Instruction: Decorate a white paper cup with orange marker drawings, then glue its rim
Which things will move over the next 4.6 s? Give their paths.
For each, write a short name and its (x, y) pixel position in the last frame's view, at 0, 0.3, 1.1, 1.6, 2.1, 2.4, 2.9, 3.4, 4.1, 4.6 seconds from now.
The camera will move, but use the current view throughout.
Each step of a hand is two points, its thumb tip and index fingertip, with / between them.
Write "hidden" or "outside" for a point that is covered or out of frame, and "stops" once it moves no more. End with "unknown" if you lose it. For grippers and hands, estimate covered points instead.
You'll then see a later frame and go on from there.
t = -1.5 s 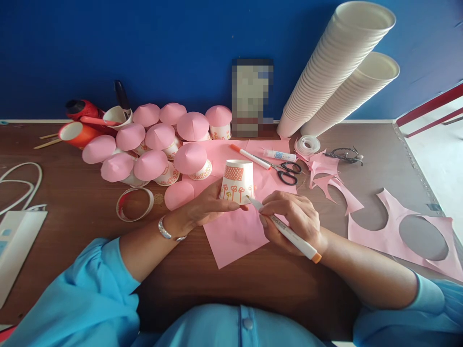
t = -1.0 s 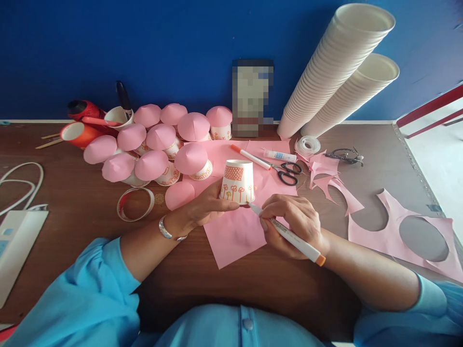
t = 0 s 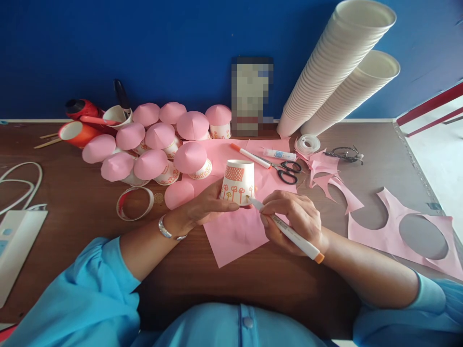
thick white marker with orange end: (287, 230) (289, 232) (289, 234) (288, 231) (288, 231) (289, 230) (288, 231) (289, 231) (291, 234) (295, 241)
left hand: (244, 207)/(252, 193) (243, 208)/(252, 193) (243, 208)/(252, 189) (242, 209)/(253, 190) (243, 209)/(253, 189) (243, 209)/(251, 190) (243, 209)/(251, 190) (244, 209)/(251, 194) (243, 207)/(252, 191) (240, 198)/(251, 185)
right hand: (267, 211)/(264, 218) (267, 212)/(264, 220) (266, 214)/(262, 222) (267, 212)/(263, 219) (267, 212)/(264, 220) (268, 211)/(265, 218) (268, 211)/(265, 219) (268, 210)/(265, 217) (269, 214)/(265, 222) (271, 221)/(266, 227)

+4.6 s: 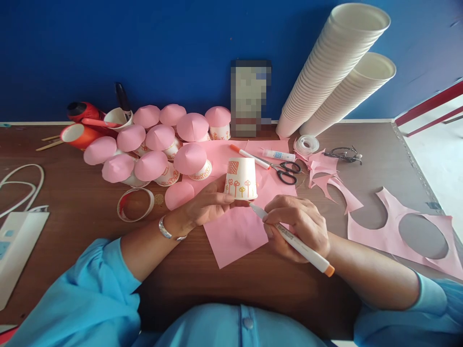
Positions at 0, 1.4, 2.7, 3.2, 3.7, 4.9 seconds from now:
thick white marker with orange end: (294, 241) (286, 231) (286, 231) (286, 230) (287, 230) (288, 235)
left hand: (239, 198)/(250, 186) (245, 205)/(250, 190) stops
right hand: (270, 221)/(265, 227) (265, 212)/(262, 219) (265, 211)/(262, 218) (267, 212)/(263, 217) (267, 211)/(264, 218) (267, 215)/(263, 222)

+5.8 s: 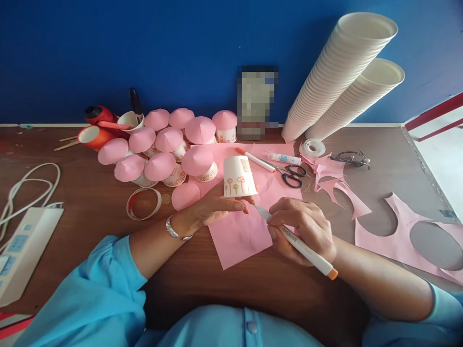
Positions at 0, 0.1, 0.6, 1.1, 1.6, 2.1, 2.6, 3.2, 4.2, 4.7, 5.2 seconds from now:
thick white marker with orange end: (296, 242) (296, 241) (296, 236) (292, 232) stops
left hand: (249, 207)/(251, 192) (245, 207)/(250, 193) (249, 205)/(251, 195) (250, 208)/(255, 197) (251, 210)/(255, 199) (251, 212)/(254, 199) (251, 210)/(255, 199) (251, 212)/(255, 198) (250, 212)/(257, 198) (250, 212)/(258, 199) (250, 212)/(256, 202)
right hand: (273, 222)/(271, 229) (274, 222)/(270, 229) (274, 215)/(271, 223) (272, 213)/(268, 220) (270, 214)/(268, 221) (272, 214)/(268, 220) (273, 216)/(269, 223) (269, 215)/(267, 222) (270, 214)/(268, 221) stops

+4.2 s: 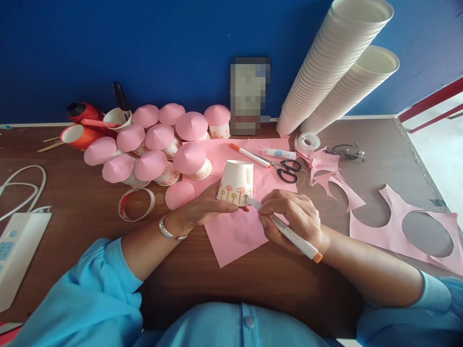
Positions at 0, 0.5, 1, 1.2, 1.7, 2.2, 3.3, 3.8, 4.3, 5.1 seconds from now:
left hand: (244, 210)/(252, 195) (244, 209)/(252, 196) (244, 209)/(251, 199) (244, 208)/(251, 199) (244, 208)/(250, 200) (244, 206)/(250, 197) (241, 201)/(249, 184) (242, 203)/(250, 187) (244, 204)/(251, 190) (244, 205)/(250, 186)

